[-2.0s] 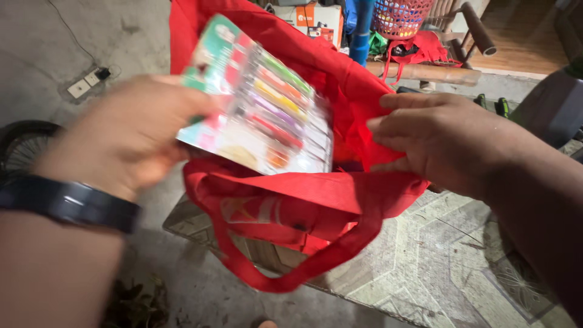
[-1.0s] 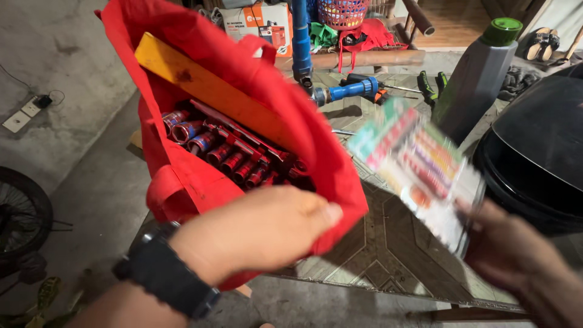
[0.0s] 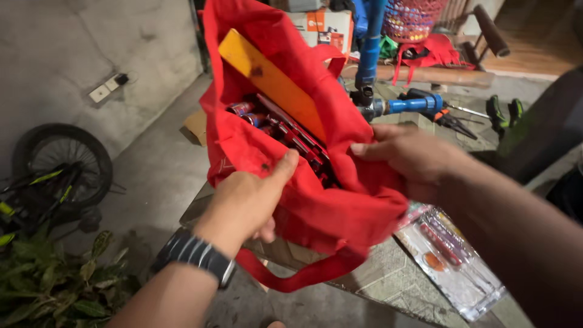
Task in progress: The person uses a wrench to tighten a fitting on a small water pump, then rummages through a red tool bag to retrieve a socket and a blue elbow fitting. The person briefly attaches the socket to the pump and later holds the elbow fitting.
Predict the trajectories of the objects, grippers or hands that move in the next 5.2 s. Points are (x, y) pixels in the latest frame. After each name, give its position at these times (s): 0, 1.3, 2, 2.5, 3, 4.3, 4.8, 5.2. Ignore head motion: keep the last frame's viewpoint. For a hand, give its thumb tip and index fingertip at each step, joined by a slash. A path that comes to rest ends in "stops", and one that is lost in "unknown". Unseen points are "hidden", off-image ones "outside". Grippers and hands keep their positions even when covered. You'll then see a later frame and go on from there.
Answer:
red fabric tool bag: (296, 150) (271, 166) (273, 168) (281, 149) (301, 153) (268, 160) (250, 169) (250, 173)
socket and ratchet set: (282, 135) (282, 135) (282, 135) (282, 135) (282, 135) (247, 135) (250, 140) (257, 144)
left hand: (286, 164)/(267, 218) (209, 215)/(225, 197) (228, 240)/(160, 225) (236, 118)/(179, 77) (205, 101)/(213, 103) (233, 155)/(238, 151) (220, 201)/(207, 202) (207, 235)/(194, 229)
right hand: (344, 144)/(333, 141) (357, 178)/(332, 166) (349, 204)/(366, 172) (279, 108)/(294, 39) (302, 66)/(298, 72) (280, 171)/(289, 140) (280, 169)/(288, 141) (284, 177)/(296, 150)

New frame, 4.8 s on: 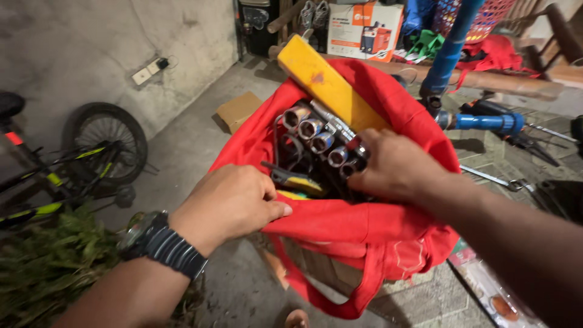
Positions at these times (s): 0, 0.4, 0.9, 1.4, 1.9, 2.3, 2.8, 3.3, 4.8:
red fabric tool bag: (337, 182) (342, 192) (340, 187) (339, 195) (340, 198) (355, 197) stops
socket and ratchet set: (332, 144) (335, 147) (342, 167) (342, 167) (342, 167) (341, 164) (340, 155) (352, 128) outside
left hand: (286, 211)/(269, 208) (270, 250)/(254, 238) (271, 260)/(279, 223) (275, 274)/(258, 248) (322, 213)/(308, 207) (303, 135)/(305, 137) (320, 120)/(324, 119) (341, 100)/(347, 111) (350, 216)/(362, 203)
right hand: (352, 179)/(362, 145) (355, 188)/(369, 156) (327, 236)/(318, 207) (356, 271)/(344, 256) (371, 259)/(357, 245) (365, 173)/(372, 157) (349, 181)/(364, 152) (359, 181)/(364, 114) (559, 276)/(566, 245)

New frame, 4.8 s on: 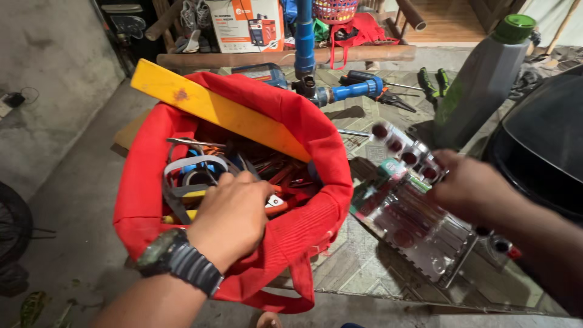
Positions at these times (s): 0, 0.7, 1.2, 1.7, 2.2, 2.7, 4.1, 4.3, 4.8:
red fabric tool bag: (237, 187) (237, 187) (237, 187) (237, 187) (237, 187) (237, 187) (251, 183) (255, 185) (274, 178)
socket and ratchet set: (442, 180) (419, 209) (426, 216) stops
long yellow plastic case: (221, 111) (221, 111) (221, 111) (221, 111) (221, 111) (221, 111) (246, 136) (232, 140) (208, 161)
black and red handled screwdriver: hidden hidden (197, 130) (312, 81) (428, 145) hidden (424, 169) stops
left hand: (262, 206)/(272, 189) (229, 141)/(219, 133) (144, 123)/(142, 123) (236, 83)/(235, 86) (262, 182)/(260, 170) (268, 212)/(251, 206) (205, 149)/(194, 106) (204, 160)/(186, 123) (204, 190)/(184, 162)
right hand: (435, 193)/(435, 168) (405, 228)/(415, 168) (369, 147)/(385, 101) (345, 97)/(331, 66) (437, 146)/(445, 153) (361, 118)/(355, 102) (333, 117)/(330, 102) (335, 124)/(336, 105) (326, 183)/(319, 175)

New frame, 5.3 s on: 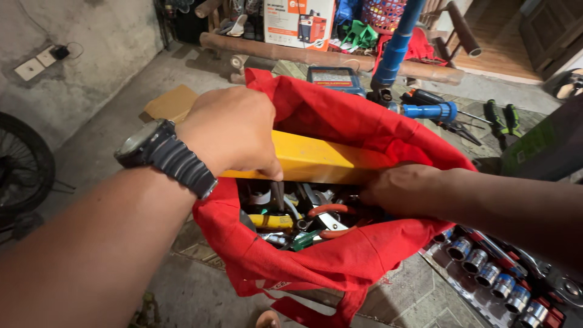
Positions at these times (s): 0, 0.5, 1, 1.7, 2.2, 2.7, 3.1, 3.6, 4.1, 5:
red fabric tool bag: (328, 196) (328, 196) (328, 196) (328, 196) (328, 196) (328, 196) (311, 185) (320, 184) (329, 182) (327, 179)
long yellow plastic case: (296, 157) (301, 158) (308, 163) (331, 156) (317, 155) (326, 163) (330, 182) (341, 190) (316, 208) (316, 208)
blue elbow pipe fitting: hidden hidden (395, 124) (464, 130) (488, 157) (488, 157) (488, 157) (488, 157) (488, 157) hidden
left hand: (273, 179)/(254, 143) (273, 177)/(257, 141) (282, 168)/(259, 144) (279, 170)/(250, 130) (307, 172)/(296, 147) (305, 183)/(294, 152) (316, 195)/(304, 188) (325, 210)/(316, 203) (269, 121)/(249, 119) (222, 88)/(221, 90)
right hand: (378, 207)/(370, 206) (392, 211)/(386, 205) (428, 138)/(437, 126) (461, 149)/(481, 155) (395, 104)/(376, 110) (366, 204)/(349, 185) (393, 132)/(377, 112) (415, 132)/(384, 116) (403, 120)/(397, 115) (343, 111)/(330, 103)

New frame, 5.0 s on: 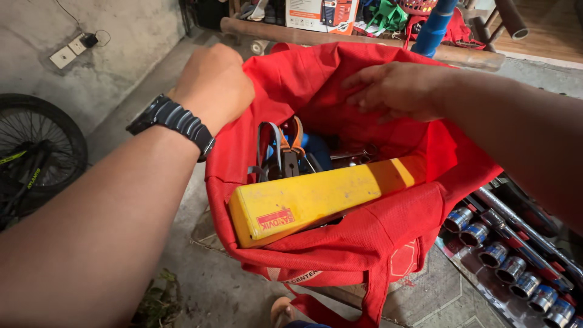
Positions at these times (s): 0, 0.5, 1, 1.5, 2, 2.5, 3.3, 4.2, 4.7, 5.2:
long yellow plastic case: (323, 199) (323, 199) (323, 199) (323, 199) (323, 199) (323, 199) (323, 199) (303, 209) (316, 134) (317, 131)
gray strap loop: (267, 150) (267, 150) (267, 150) (267, 150) (267, 150) (314, 152) (367, 153) (332, 149) (301, 145) (301, 145)
left hand: (235, 78)/(235, 79) (238, 82)/(242, 83) (236, 85)/(232, 87) (233, 84)/(229, 78) (221, 87)/(217, 83) (240, 106)/(218, 102) (226, 109)/(215, 100) (236, 150)/(230, 122) (199, 116)/(208, 92) (211, 119)/(217, 101)
right hand: (359, 103)/(347, 94) (344, 148)/(327, 145) (337, 137)/(335, 140) (332, 135)/(329, 130) (322, 169)/(321, 169) (265, 201)/(255, 168) (389, 142)/(389, 128) (302, 246)/(295, 190) (277, 129)/(275, 86) (261, 216)/(243, 178)

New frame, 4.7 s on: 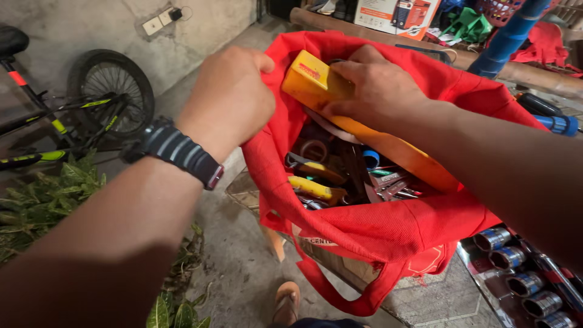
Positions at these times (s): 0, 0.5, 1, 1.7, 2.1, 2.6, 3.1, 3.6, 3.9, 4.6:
red fabric tool bag: (383, 159) (392, 166) (400, 165) (388, 172) (388, 172) (382, 169) (371, 169) (372, 166) (369, 178) (364, 180)
roll of black tape: (313, 151) (313, 151) (334, 169) (294, 158) (306, 142) (313, 147) stops
yellow-handled pliers: (316, 182) hidden hidden (318, 200) (319, 195) (316, 204) (329, 153) (332, 171) stops
left hand: (257, 86)/(269, 65) (267, 91)/(275, 75) (265, 88)/(277, 65) (284, 176)/(274, 170) (285, 141)/(280, 141) (290, 209)/(260, 197) (273, 255)/(249, 244) (288, 257)/(269, 249) (297, 257)/(283, 252) (330, 231)/(321, 220)
right hand: (326, 113)/(332, 70) (294, 191)/(284, 152) (339, 224)/(306, 179) (344, 225)/(318, 211) (339, 220)/(318, 206) (327, 220)/(326, 214) (338, 177)/(347, 165) (382, 226)/(372, 204) (425, 297)/(409, 299) (419, 302)/(407, 303)

